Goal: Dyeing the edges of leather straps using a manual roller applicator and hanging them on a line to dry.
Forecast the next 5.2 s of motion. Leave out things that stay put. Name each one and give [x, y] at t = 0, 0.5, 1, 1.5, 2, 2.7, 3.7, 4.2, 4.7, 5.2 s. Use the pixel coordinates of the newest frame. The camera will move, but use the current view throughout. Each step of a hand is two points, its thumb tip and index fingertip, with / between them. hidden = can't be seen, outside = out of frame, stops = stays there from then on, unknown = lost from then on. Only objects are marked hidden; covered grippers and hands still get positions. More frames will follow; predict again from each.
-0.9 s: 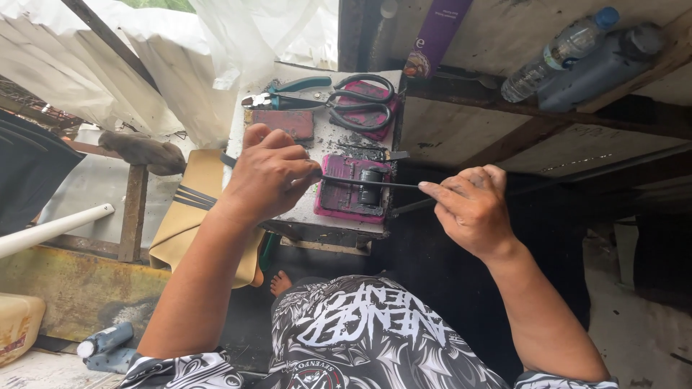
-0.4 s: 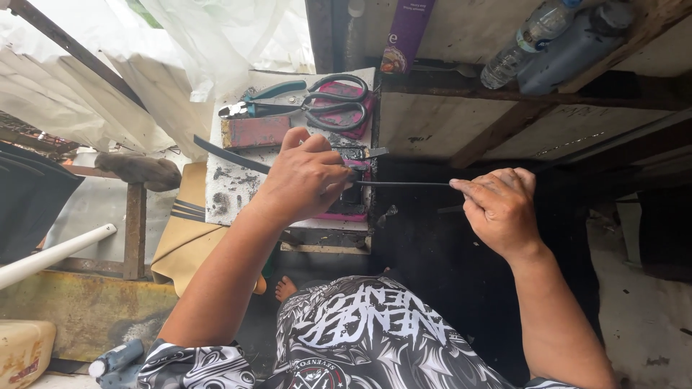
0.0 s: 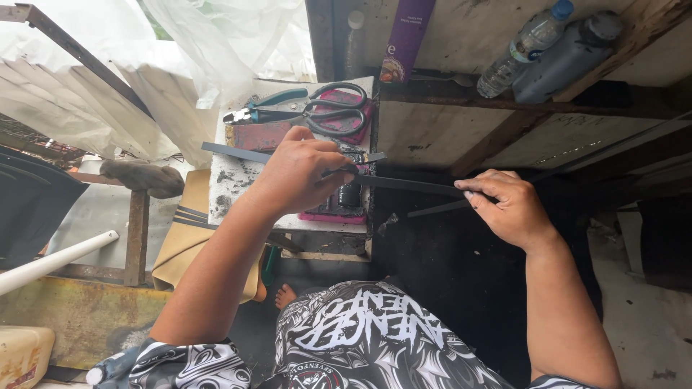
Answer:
long black leather strap: [424, 187] [390, 191] [333, 182] [333, 185] [389, 185] [429, 190] [346, 175] [319, 180] [368, 181] [430, 187]
left hand: [349, 176]/[348, 170] [362, 181]/[360, 173] [254, 176]/[254, 168] [259, 182]/[257, 182] [312, 182]/[308, 187] [352, 179]/[350, 174] [242, 176]/[242, 165] [222, 172]/[210, 183] [271, 174]/[265, 177] [333, 173]/[318, 185]
right hand: [471, 193]/[459, 187] [417, 194]/[401, 185] [385, 189]/[369, 186] [385, 187]/[367, 184] [444, 191]/[427, 188] [476, 196]/[462, 188] [396, 182]/[382, 177] [384, 177]/[360, 177] [427, 186]/[412, 183] [488, 197]/[471, 191]

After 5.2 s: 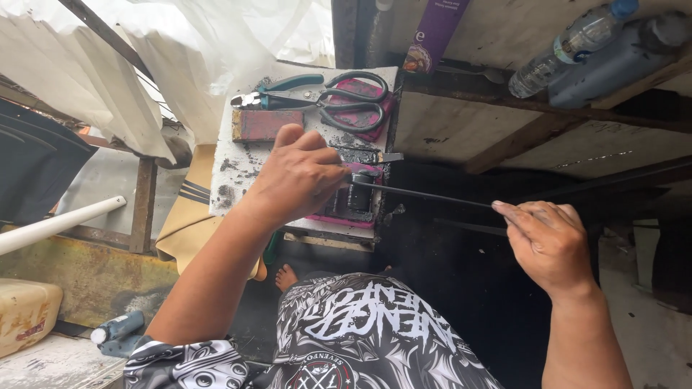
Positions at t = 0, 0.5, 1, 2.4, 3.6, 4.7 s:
long black leather strap: [454, 200] [484, 206] [495, 206] [325, 188] [494, 213] [526, 207]
left hand: [350, 176]/[332, 186] [371, 183]/[355, 189] [382, 186]/[363, 189] [211, 179]/[209, 182] [386, 190]/[372, 195] [422, 164]/[409, 161]
right hand: [515, 214]/[497, 206] [547, 224]/[535, 216] [564, 227]/[551, 218] [399, 192]/[378, 189] [557, 235]/[549, 223] [565, 245]/[557, 230]

